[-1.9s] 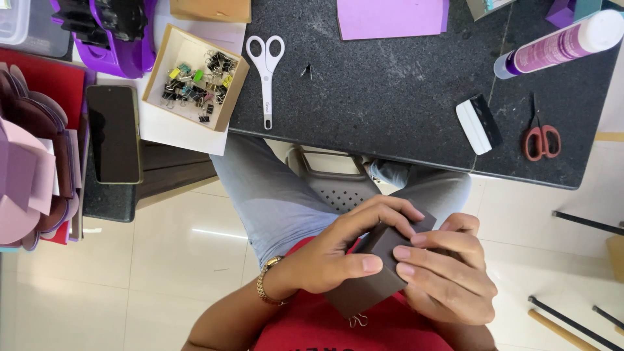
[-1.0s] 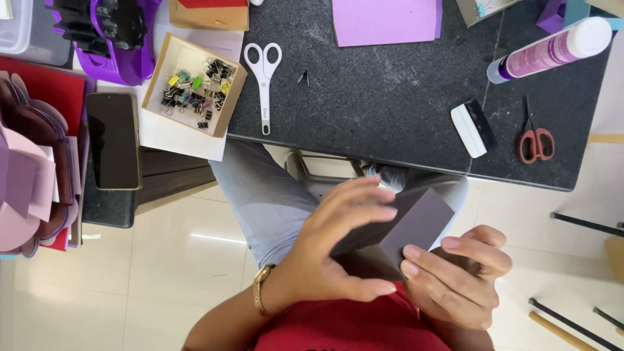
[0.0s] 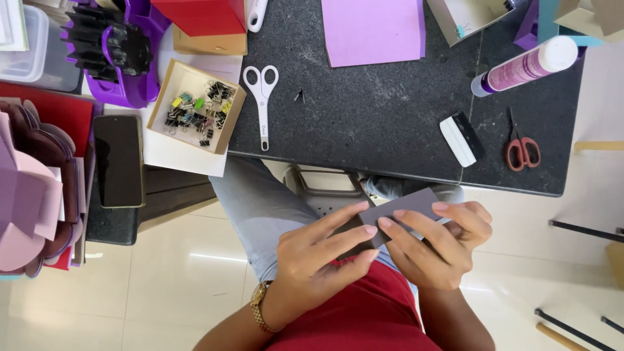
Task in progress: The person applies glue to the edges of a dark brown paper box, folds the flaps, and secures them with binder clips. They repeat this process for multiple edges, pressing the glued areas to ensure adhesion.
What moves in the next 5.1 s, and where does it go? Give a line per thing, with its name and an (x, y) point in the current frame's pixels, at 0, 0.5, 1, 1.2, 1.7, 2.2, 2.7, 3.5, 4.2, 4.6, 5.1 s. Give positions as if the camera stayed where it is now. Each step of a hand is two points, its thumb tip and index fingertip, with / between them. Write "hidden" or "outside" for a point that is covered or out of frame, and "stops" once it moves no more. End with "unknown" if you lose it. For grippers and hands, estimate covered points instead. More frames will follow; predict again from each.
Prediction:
dark brown paper box: (388, 222) (394, 224) (372, 223) (341, 214) (225, 225) (212, 218) (302, 196) (346, 196) (344, 200) (346, 199) (328, 210)
black binder clip: hidden hidden hidden hidden hidden (203, 84) (291, 209) (328, 205) (340, 209) (338, 208) (341, 214)
left hand: (373, 244)/(372, 232) (370, 230)/(371, 219) (351, 218)/(351, 206) (330, 218)/(327, 206) (194, 228)/(192, 217) (179, 224)/(177, 213) (268, 206)/(263, 193) (322, 215)/(310, 191) (331, 220)/(325, 200) (329, 218)/(328, 201) (330, 221)/(305, 180)
right hand: (392, 223)/(383, 222) (401, 212)/(376, 205) (379, 204)/(363, 198) (341, 203)/(329, 196) (221, 102)/(209, 95) (184, 84)/(182, 81) (301, 224)/(314, 233) (338, 223)/(344, 229) (346, 217)/(355, 227) (340, 218)/(355, 227) (349, 197)/(346, 195)

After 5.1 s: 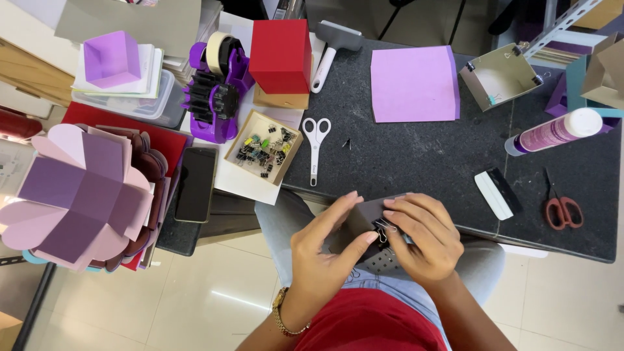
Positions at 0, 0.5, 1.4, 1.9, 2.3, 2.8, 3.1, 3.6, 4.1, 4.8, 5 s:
dark brown paper box: (371, 224) (370, 230) (414, 250) (414, 199) (413, 166) (403, 174) (402, 178) (397, 178) (389, 249) (425, 350) outside
black binder clip: (380, 230) (392, 232) (386, 234) (394, 166) (400, 134) (396, 140) (394, 142) (386, 143) (397, 198) (415, 290) (422, 297)
left hand: (372, 233)/(355, 197) (386, 239)/(365, 202) (373, 217)/(398, 192) (408, 200)/(413, 163) (397, 149)/(427, 144) (383, 150)/(416, 145) (380, 151)/(416, 146) (368, 150)/(415, 146) (372, 234)/(397, 193) outside outside
right hand: (388, 217)/(386, 215) (398, 219)/(395, 227) (447, 227)/(437, 215) (585, 208)/(589, 207) outside outside/(622, 228) outside/(621, 230) outside (506, 279)/(538, 284) outside/(428, 348) outside

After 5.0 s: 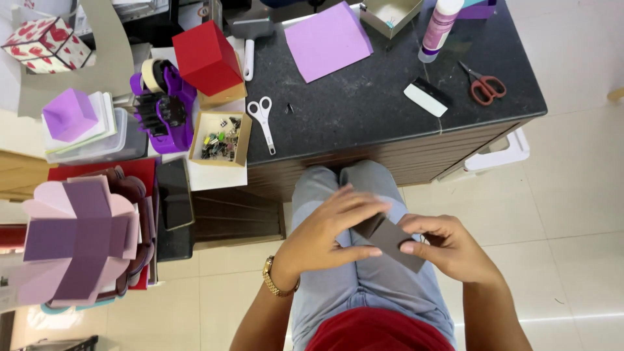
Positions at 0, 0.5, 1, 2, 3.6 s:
dark brown paper box: (388, 237) (361, 212) (358, 181) (372, 177) (377, 172)
purple glue bottle: (440, 26) (440, 26) (455, 16) (461, 185) (490, 219)
black binder clip: (369, 183) (388, 190) (381, 158) hidden (400, 143)
left hand: (380, 258)/(388, 203) (361, 238)/(353, 216) (356, 201)/(346, 195) (389, 208)/(363, 208) (388, 200)/(374, 199)
right hand: (400, 246)/(392, 241) (439, 71)/(469, 42) (438, 20)/(462, 2) (450, 197)/(431, 159) (479, 209)/(493, 200)

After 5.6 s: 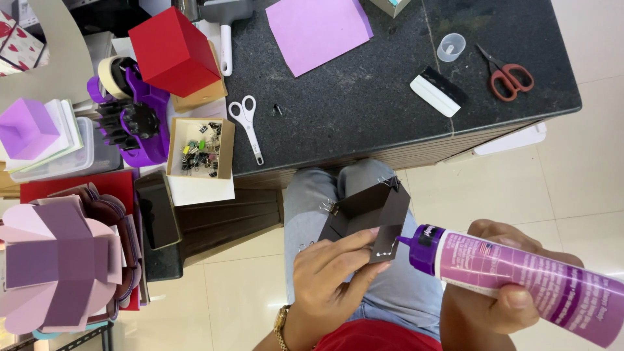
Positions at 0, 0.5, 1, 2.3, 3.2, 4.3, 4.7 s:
dark brown paper box: (367, 220) (370, 223) (372, 224) (364, 211) (331, 190) (341, 194) (347, 208)
purple glue bottle: (522, 276) (524, 277) (522, 280) (565, 173) (478, 12) (470, 20) (470, 20)
black binder clip: (394, 182) (398, 185) (400, 187) (389, 177) (350, 153) (356, 163) (370, 157)
left hand: (385, 259)/(372, 260) (391, 263)/(377, 263) (393, 263)/(382, 262) (381, 245)/(371, 242) (341, 214)/(335, 209) (337, 218)/(334, 218) (352, 231)/(341, 236)
right hand: (535, 295)/(532, 281) (550, 250)/(524, 254) (511, 295)/(526, 279) (557, 149)/(601, 172) (454, 18)/(484, 10) (476, 34)/(491, 33) (365, 195)/(349, 192)

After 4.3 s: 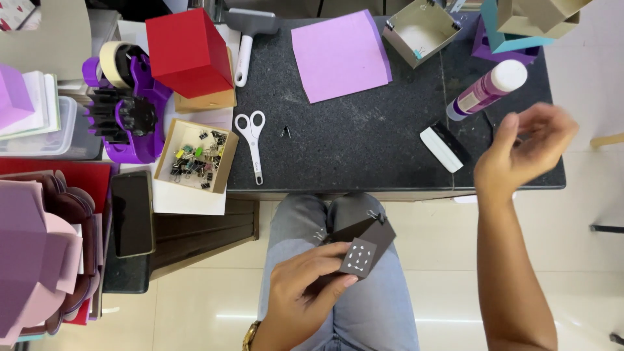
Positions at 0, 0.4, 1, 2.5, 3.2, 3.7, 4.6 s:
dark brown paper box: (359, 248) (365, 264) (382, 264) (370, 263) (331, 258) (323, 278) (308, 265)
black binder clip: (379, 217) (395, 215) hidden hidden hidden (329, 339) (311, 326)
left hand: (352, 273)/(349, 271) (368, 290)/(355, 293) (376, 300)/(357, 305) (354, 266)/(366, 256) (347, 291)/(329, 244) (323, 307)/(329, 267) (309, 308)/(308, 294)
right hand: (508, 115)/(521, 118) (385, 254)/(368, 246) (401, 266)/(394, 264) (380, 276)/(370, 258) (370, 282)/(366, 275) (345, 302)/(343, 295) (333, 306)/(327, 304)

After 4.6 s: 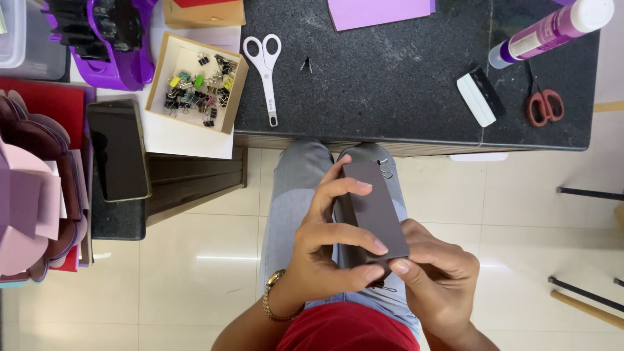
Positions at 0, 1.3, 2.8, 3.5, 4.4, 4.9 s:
dark brown paper box: (371, 218) (281, 215) (252, 218) (278, 198) (314, 207) (425, 152)
black binder clip: (378, 284) hidden (271, 285) (300, 262) (308, 276) (380, 184)
black binder clip: hidden hidden (297, 247) (323, 242) (275, 210) (388, 122)
left hand: (381, 266)/(380, 250) (299, 265)/(280, 261) (267, 257)/(251, 249) (307, 244)/(291, 241) (257, 198)/(294, 147) (403, 149)/(410, 123)
right hand: (396, 262)/(388, 259) (324, 262)/(328, 258) (307, 262)/(300, 246) (328, 250)/(332, 247) (402, 194)/(383, 163) (471, 176)/(459, 150)

